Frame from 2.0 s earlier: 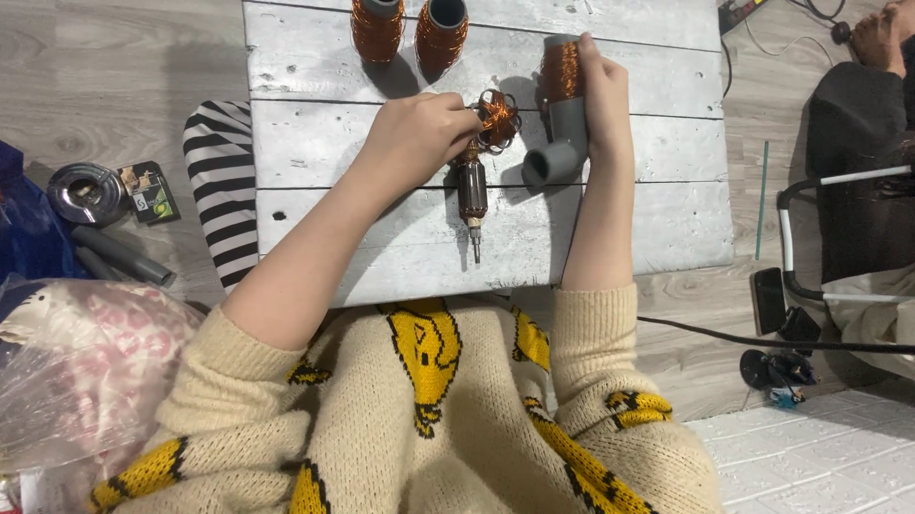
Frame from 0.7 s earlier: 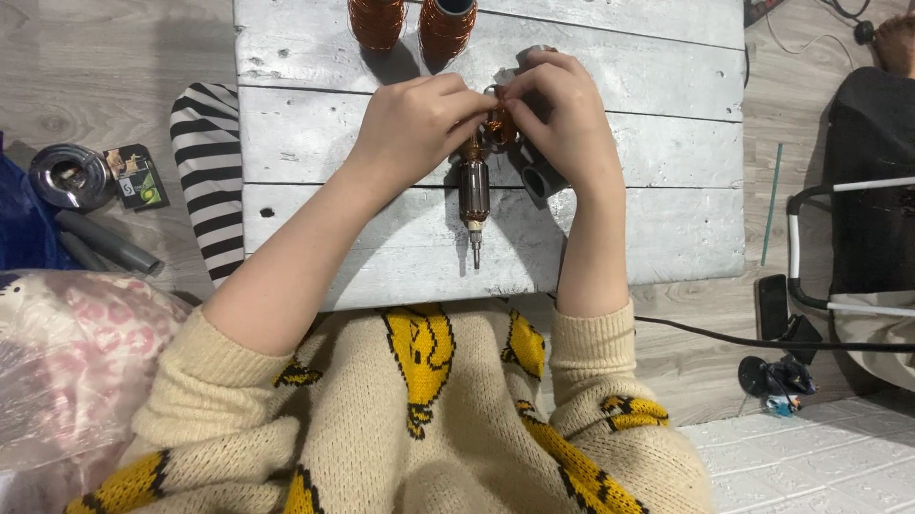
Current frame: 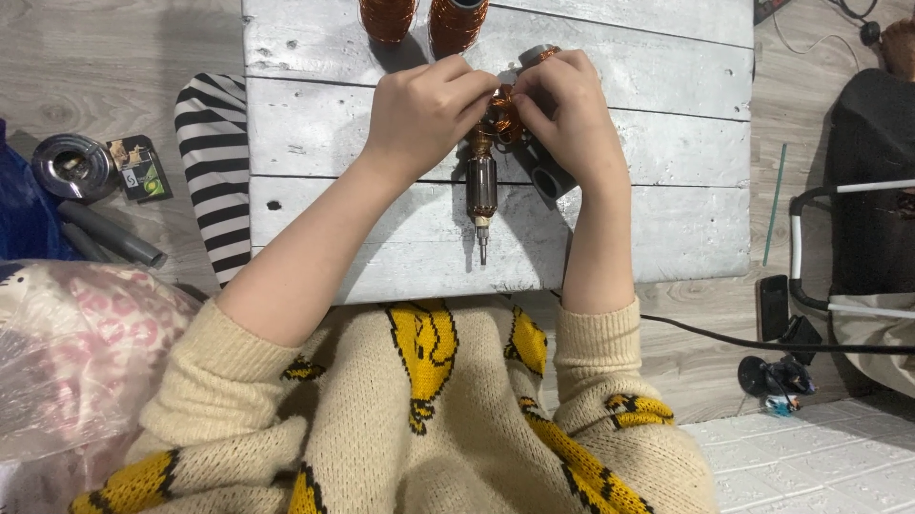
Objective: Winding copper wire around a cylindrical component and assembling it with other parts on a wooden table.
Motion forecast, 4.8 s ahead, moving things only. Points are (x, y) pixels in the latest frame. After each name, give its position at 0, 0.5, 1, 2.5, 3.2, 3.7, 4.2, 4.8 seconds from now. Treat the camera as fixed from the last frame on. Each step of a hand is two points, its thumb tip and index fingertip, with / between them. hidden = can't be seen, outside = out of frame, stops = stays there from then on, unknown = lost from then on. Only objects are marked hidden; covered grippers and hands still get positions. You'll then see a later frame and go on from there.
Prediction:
left hand: (488, 85)/(492, 88) (491, 84)/(486, 97) (490, 78)/(486, 85) (504, 97)/(503, 110) (496, 93)/(496, 103) (500, 88)/(502, 95) (498, 98)/(503, 98) (503, 102)/(496, 114)
right hand: (521, 99)/(519, 96) (514, 98)/(513, 102) (514, 95)/(516, 96) (523, 79)/(526, 83) (524, 87)/(522, 81) stops

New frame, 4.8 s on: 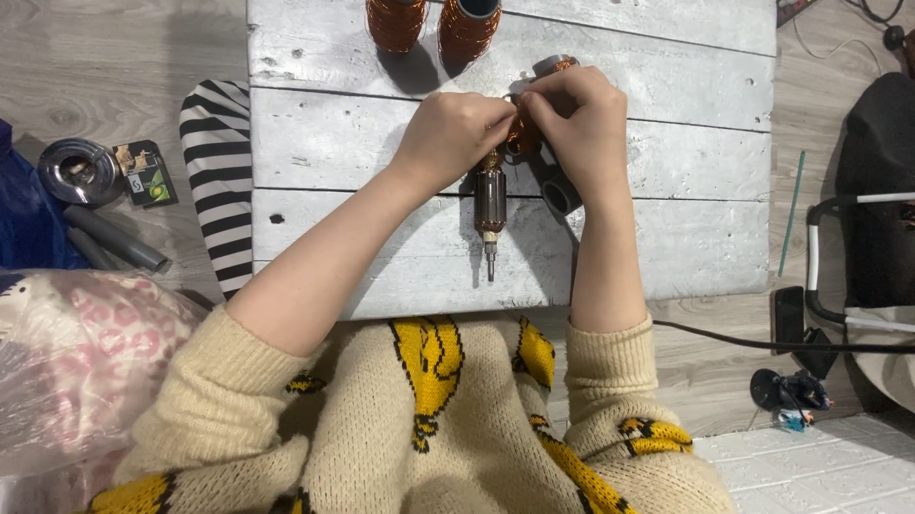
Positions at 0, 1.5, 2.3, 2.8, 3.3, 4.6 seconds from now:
left hand: (512, 116)/(504, 127) (511, 111)/(515, 108) (509, 97)/(511, 97) (505, 95)/(506, 96) (504, 100)/(505, 101) (493, 76)/(492, 74)

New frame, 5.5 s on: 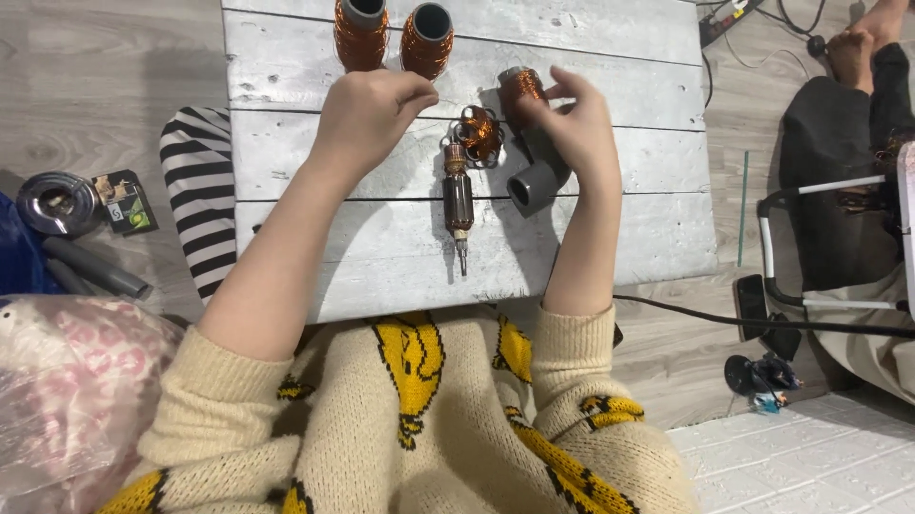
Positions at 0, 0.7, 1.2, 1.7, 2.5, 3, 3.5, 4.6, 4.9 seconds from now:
grey elbow pipe wound with copper wire: (535, 134) (526, 119) (514, 125) (506, 117) (490, 115) (486, 125) stops
left hand: (434, 98)/(433, 96) (444, 96)/(435, 104) (465, 104)/(473, 74) (451, 103)/(439, 39) (464, 119)/(478, 93) (464, 126)/(478, 109) (471, 128)/(452, 123) (457, 108)/(474, 94) (477, 128)/(483, 120)
right hand: (522, 97)/(552, 67) (498, 131)/(522, 64) (482, 140)/(502, 64) (483, 136)/(499, 65) (473, 140)/(483, 68) (472, 148)/(472, 81) (470, 151)/(473, 100) (469, 145)/(481, 91) (472, 141)/(480, 92)

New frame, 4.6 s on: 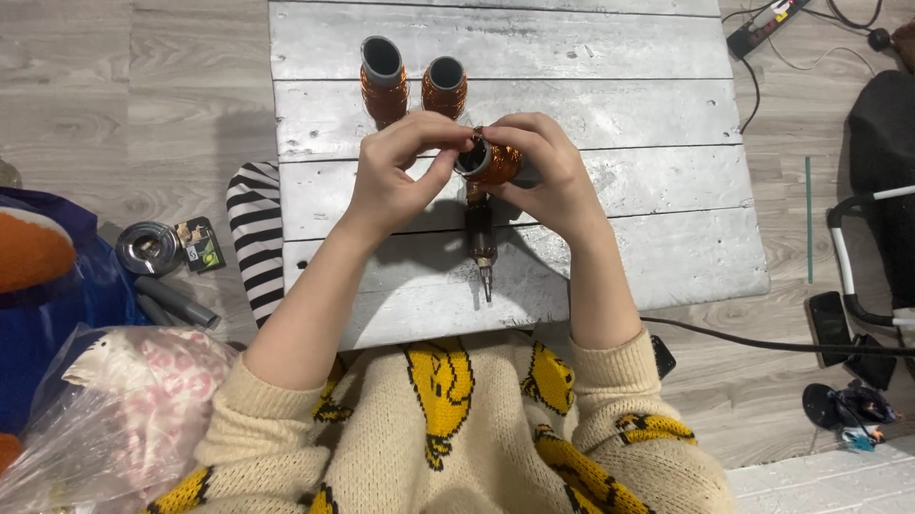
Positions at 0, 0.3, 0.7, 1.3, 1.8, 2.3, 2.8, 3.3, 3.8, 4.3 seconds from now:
grey elbow pipe wound with copper wire: (493, 161) (492, 160) (494, 152) (494, 153) (496, 150) (491, 147) (491, 143) (486, 146) (487, 148) (506, 139)
left hand: (460, 148)/(473, 134) (478, 164)/(481, 157) (476, 160)/(479, 158) (476, 154)/(478, 147) (471, 149)/(478, 140) (478, 152)/(477, 147) (477, 152)/(470, 137) (475, 149)/(467, 115) (483, 157)/(467, 102) (460, 131)/(466, 110)
right hand: (479, 178)/(483, 130) (482, 174)/(481, 130) (484, 173)/(494, 117) (488, 173)/(494, 117) (485, 171)/(485, 122) (482, 169)/(488, 134) (479, 167)/(496, 140) (479, 173)/(502, 137) (478, 173)/(496, 130) (491, 144)/(528, 98)

